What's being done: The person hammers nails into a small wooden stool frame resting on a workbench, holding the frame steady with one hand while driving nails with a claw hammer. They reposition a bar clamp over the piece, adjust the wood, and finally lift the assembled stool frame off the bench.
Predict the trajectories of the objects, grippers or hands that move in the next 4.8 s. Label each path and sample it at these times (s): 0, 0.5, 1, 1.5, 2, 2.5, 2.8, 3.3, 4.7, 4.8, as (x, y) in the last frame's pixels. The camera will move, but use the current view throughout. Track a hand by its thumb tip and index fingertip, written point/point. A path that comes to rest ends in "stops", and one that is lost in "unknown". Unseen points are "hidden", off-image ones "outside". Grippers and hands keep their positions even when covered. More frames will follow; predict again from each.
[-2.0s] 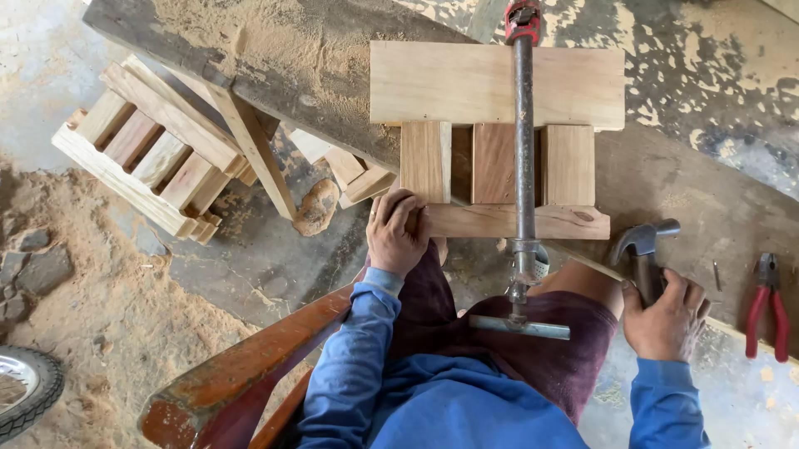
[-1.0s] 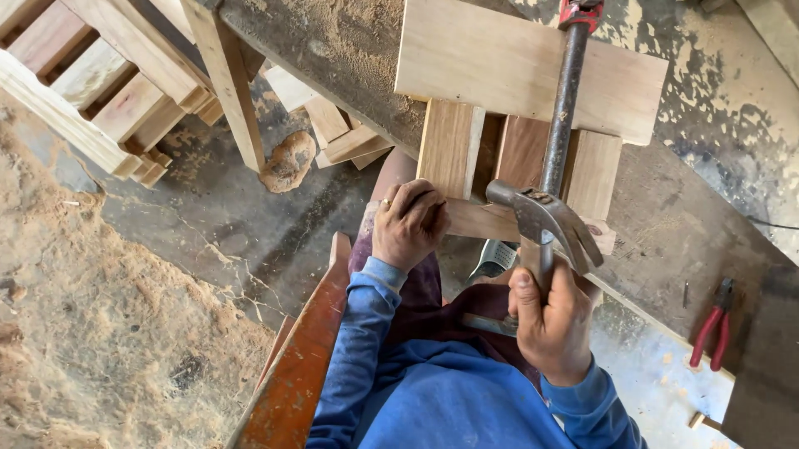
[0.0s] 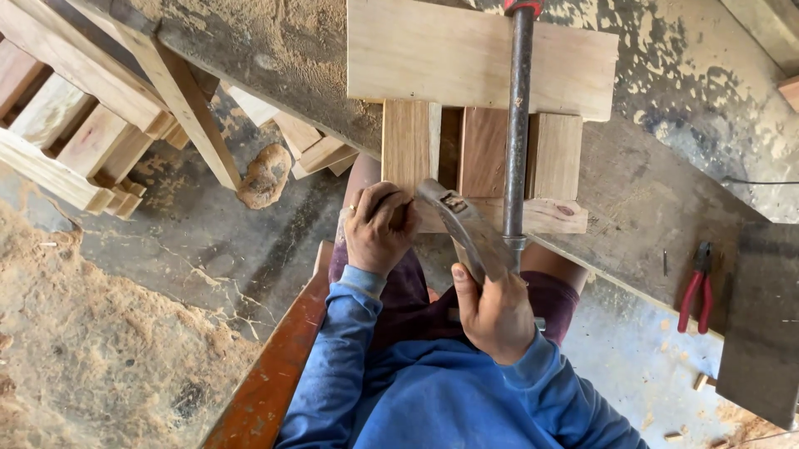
claw hammer: (477, 249) (487, 256) (467, 244) (490, 264) (513, 311) (453, 250) (508, 308) (452, 246) (558, 318) (558, 328)
slatted wooden frame with wide board: (481, 118) (486, 119) (488, 118) (485, 118) (483, 119) (487, 119) (486, 118) (488, 121) (504, 133) (512, 137)
left hand: (411, 205)/(406, 195) (384, 207)/(377, 181) (384, 191)/(384, 186) (386, 187)/(383, 190) (384, 189)/(380, 185) (385, 190)/(381, 187) (386, 190)/(381, 186) (386, 191)/(380, 188) (392, 197)/(388, 190) (398, 201)/(392, 193)
right hand: (456, 269)/(476, 239) (484, 287)/(480, 298) (467, 271)/(463, 289) (477, 292)/(469, 263) (486, 324)/(488, 289) (443, 276)/(452, 281) (490, 334)/(481, 293) (443, 273)/(448, 284) (528, 337)/(563, 328) (526, 338)/(558, 335)

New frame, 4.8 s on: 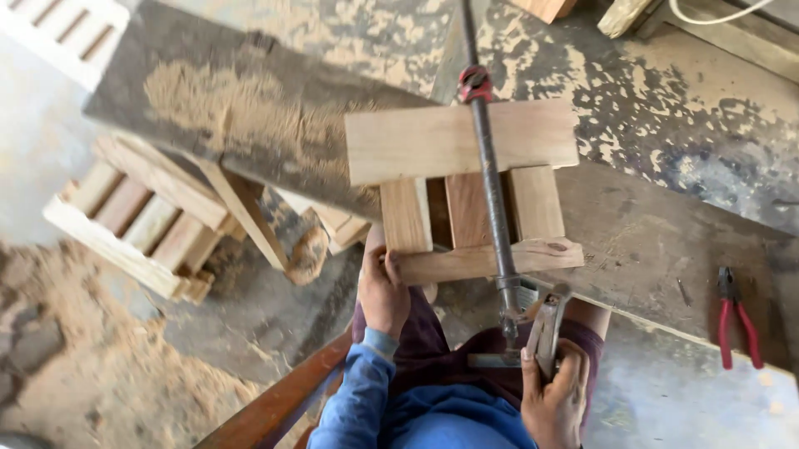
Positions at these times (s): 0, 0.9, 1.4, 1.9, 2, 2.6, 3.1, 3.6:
claw hammer: (547, 334) (620, 324) (606, 306) stops
metal bar clamp with red jaw: (486, 143) (481, 141) (481, 138) (478, 137) (477, 133) (459, 131) (445, 140) (452, 125)
slatted wooden frame with wide board: (468, 185) (481, 184) (463, 179) (467, 180) (468, 177) (461, 175) (463, 160) (458, 171)
left hand: (390, 253)/(386, 248) (530, 196)/(510, 193) (521, 189)/(508, 188) (527, 192)/(510, 190) (527, 190)/(516, 188) (514, 186)/(502, 187) stops
right hand: (526, 351)/(555, 343) (591, 336)/(624, 336) (541, 359)/(519, 360) (531, 332)/(498, 327) (530, 329)/(505, 329) (528, 326)/(511, 336) (535, 321)/(531, 335) (529, 326)/(541, 338)

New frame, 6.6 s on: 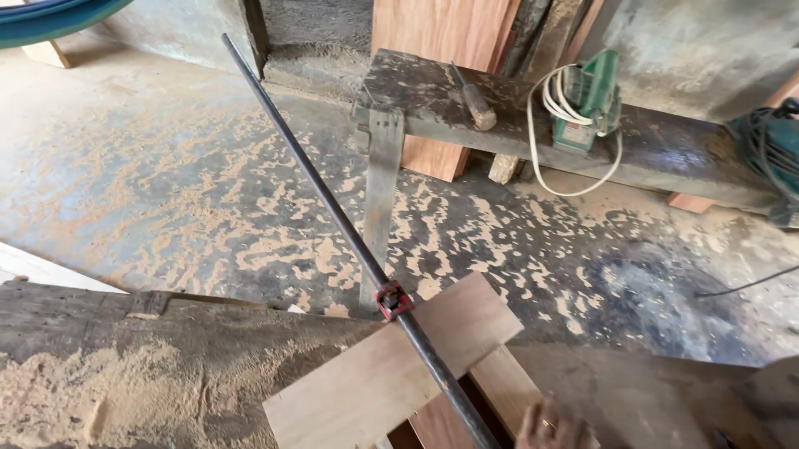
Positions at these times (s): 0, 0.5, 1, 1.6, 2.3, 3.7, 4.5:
metal bar clamp with red jaw: (417, 339) (417, 339) (414, 308) (432, 302) (424, 306) (390, 278) (363, 255)
slatted wooden frame with wide board: hidden (436, 397) (419, 384) (392, 336) (391, 347) (403, 362) (403, 362)

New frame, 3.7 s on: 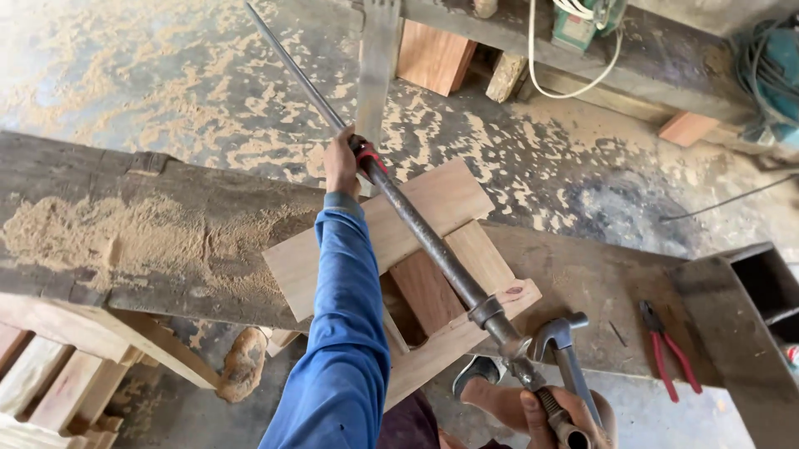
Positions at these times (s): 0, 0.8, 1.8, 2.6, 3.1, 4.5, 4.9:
claw hammer: (568, 364) (568, 364) (568, 364) (576, 359) (581, 355) (559, 339) (559, 341)
metal bar clamp with red jaw: (393, 193) (369, 171) (252, 194) (273, 136) stops
slatted wooden frame with wide board: (406, 268) (406, 268) (400, 266) (413, 257) (422, 243) (452, 235) (452, 235)
left hand: (350, 126)/(361, 140) (287, 138)/(305, 142) (301, 356)/(297, 337) (376, 346)/(357, 340) (474, 341)/(458, 342) (507, 261)/(502, 237) (506, 259)/(501, 235)
right hand: (526, 395)/(547, 393) (396, 308)/(411, 294) (186, 320)/(189, 315) (495, 291)/(514, 262) (575, 385)/(600, 370) (557, 368)/(568, 356) (557, 366)/(567, 362)

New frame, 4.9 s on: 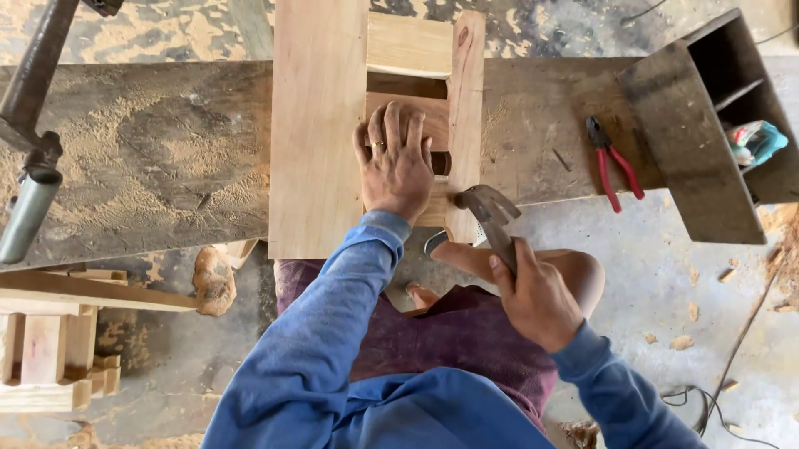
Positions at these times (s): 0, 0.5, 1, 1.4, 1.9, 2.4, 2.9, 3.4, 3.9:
claw hammer: (496, 232) (518, 236) (510, 229) (507, 225) (525, 312) (572, 309) (529, 320) (515, 303) (443, 249)
slatted wooden frame with wide board: (371, 125) (369, 122) (365, 124) (365, 121) (351, 126) (351, 126) (351, 126) (376, 135) (372, 135)
thin metal nail: (562, 160) (562, 160) (562, 160) (562, 160) (562, 160) (540, 156) (416, 192) (332, 202) (344, 215)
left hand: (426, 143)/(414, 112) (424, 143)/(415, 117) (423, 141)/(413, 111) (421, 140)/(412, 112) (546, 176)/(548, 163) (577, 163)/(580, 148) (427, 179)/(436, 173) (327, 182)/(323, 175) (318, 202)/(319, 195)
right hand: (498, 260)/(511, 251) (508, 270)/(521, 257) (500, 263)/(512, 240) (497, 259)/(514, 244) (518, 319)/(514, 320) (558, 326)/(552, 318) (516, 340)/(517, 321) (492, 325)/(499, 302) (429, 274)/(431, 262)

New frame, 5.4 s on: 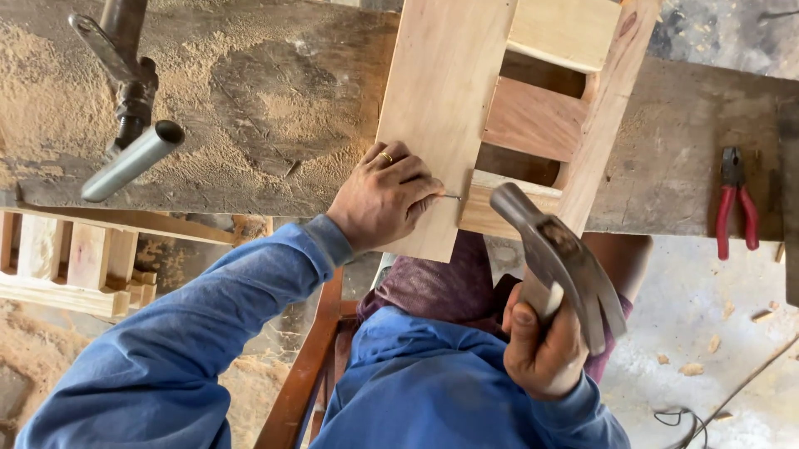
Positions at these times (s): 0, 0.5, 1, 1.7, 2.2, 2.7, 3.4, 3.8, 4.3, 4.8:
claw hammer: (547, 284) (570, 252) (584, 178) (571, 155) (562, 159) (522, 151) (620, 237) (639, 260) (708, 247) (593, 125)
slatted wooden frame with wide board: (499, 115) (499, 115) (505, 113) (507, 106) (504, 107) (503, 107) (513, 126) (535, 196) (553, 201) (535, 183)
thin metal nail: (449, 196) (450, 158) (470, 113) (471, 108) (469, 108) (450, 88) (422, 61) (438, 155) (500, 81) (499, 75)
left hand: (437, 201)/(436, 192) (444, 163)/(441, 155) (465, 109)/(465, 103) (464, 105)/(464, 99) (463, 105)/(462, 100) (461, 108)/(465, 102) (424, 68)/(422, 60) (446, 166)/(444, 160) (503, 84)/(509, 78) (502, 78)/(502, 74)
right hand: (515, 302)/(529, 273) (551, 279)/(542, 279) (566, 210)/(562, 209) (547, 184)/(555, 167) (531, 186)/(542, 182) (522, 184)/(536, 196) (579, 253)/(605, 253) (607, 281)/(644, 269) (663, 263)/(698, 257) (574, 161)/(589, 154)

